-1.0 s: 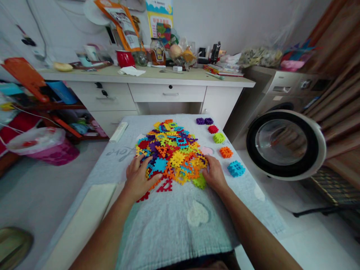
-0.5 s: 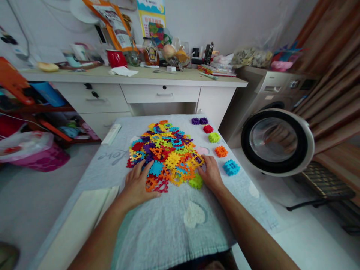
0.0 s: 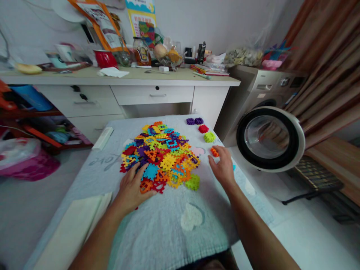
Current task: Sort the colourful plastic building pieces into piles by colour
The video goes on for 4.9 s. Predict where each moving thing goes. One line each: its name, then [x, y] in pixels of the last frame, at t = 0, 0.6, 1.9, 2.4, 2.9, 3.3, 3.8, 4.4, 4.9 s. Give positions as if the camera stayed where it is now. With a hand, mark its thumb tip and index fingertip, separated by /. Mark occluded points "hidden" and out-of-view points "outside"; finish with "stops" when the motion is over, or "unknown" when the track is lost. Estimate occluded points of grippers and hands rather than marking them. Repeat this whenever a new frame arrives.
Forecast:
stack of blue building pieces: [234, 167] [234, 167] [226, 165] [224, 160] [225, 162] stops
left hand: [154, 188]/[147, 165] [153, 188]/[147, 166] [153, 187]/[147, 165] [153, 187]/[147, 166] [153, 187]/[147, 165] [153, 187]/[147, 165] [151, 178]/[146, 165] [147, 174]/[140, 164] [145, 171]/[141, 159]
right hand: [211, 156]/[212, 148] [213, 154]/[215, 147] [221, 170]/[229, 154] [222, 164]/[228, 151] [222, 166]/[229, 153] [200, 166]/[198, 157] [194, 168]/[193, 161] [194, 166]/[194, 159] [194, 164]/[194, 159]

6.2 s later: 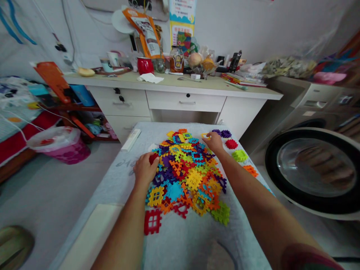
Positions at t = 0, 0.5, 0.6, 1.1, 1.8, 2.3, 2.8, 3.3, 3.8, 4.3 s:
yellow square building piece: hidden hidden hidden [177, 150] [177, 150] [177, 150] [170, 150] [172, 150] [204, 134] [207, 143]
right hand: [204, 138]/[206, 137] [203, 135]/[203, 135] [205, 136]/[202, 135] [203, 135]/[202, 132] [173, 141]/[175, 135] [182, 156]/[179, 148] [175, 153]/[174, 147] [174, 151]/[168, 152] [206, 136]/[202, 134] [208, 146]/[208, 142]

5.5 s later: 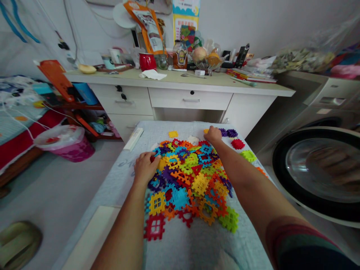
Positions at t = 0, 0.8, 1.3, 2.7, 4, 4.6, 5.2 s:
lime green building piece: hidden hidden hidden [221, 175] [222, 178] [246, 160] [249, 157]
right hand: [207, 134]/[210, 131] [202, 152]/[193, 147] [200, 157]/[198, 157] [218, 176]/[213, 172] [217, 186]/[217, 181] [240, 163]/[241, 156] [248, 155]/[252, 150]

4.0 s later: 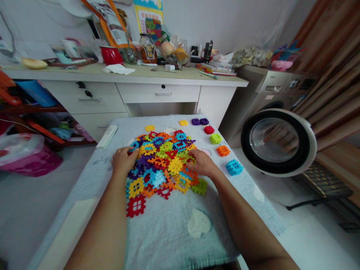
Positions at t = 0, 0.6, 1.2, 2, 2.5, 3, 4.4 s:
lime green building piece: [191, 156] [210, 139] [215, 138] stops
right hand: [189, 164]/[190, 160] [207, 143]/[208, 137] [214, 136]/[218, 132] [181, 162]/[181, 155] [182, 162]/[181, 155] [196, 154]/[191, 152] [192, 158]/[187, 157]

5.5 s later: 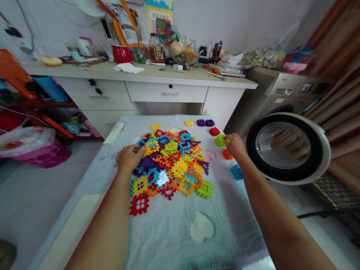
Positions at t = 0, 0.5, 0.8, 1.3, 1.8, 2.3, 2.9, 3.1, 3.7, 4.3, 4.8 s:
light blue building piece: hidden hidden [188, 144] [195, 150] [241, 164] [241, 170] stops
left hand: [143, 148]/[140, 148] [143, 148]/[140, 148] [141, 147]/[140, 147] [150, 148]/[147, 143] [153, 147]/[147, 138] [156, 154]/[154, 144] [162, 183]/[156, 163] [162, 179]/[156, 163] [160, 176]/[152, 160] stops
right hand: [227, 141]/[223, 139] [196, 149]/[191, 146] [188, 152]/[183, 147] [200, 155]/[196, 153] [245, 168]/[243, 167] [247, 176]/[243, 171] [202, 165]/[196, 162] [211, 161]/[205, 156] [207, 161]/[200, 156] [200, 163]/[197, 157] [193, 168]/[193, 158]

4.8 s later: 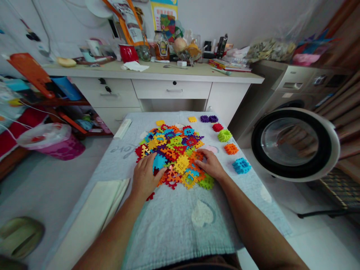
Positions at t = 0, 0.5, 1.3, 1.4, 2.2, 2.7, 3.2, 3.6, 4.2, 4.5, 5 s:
orange building piece: [197, 157] [231, 144] stops
red building piece: hidden hidden hidden hidden [192, 144] [197, 143] [215, 118] [217, 125] stops
right hand: [195, 161]/[196, 152] [228, 146]/[232, 141] [228, 146]/[234, 143] [222, 144]/[226, 140] [197, 147]/[193, 147] [195, 147]/[198, 142] [214, 121]/[218, 119] [217, 125]/[222, 123] [213, 121]/[217, 120] [191, 134]/[189, 127] [193, 132]/[193, 132]

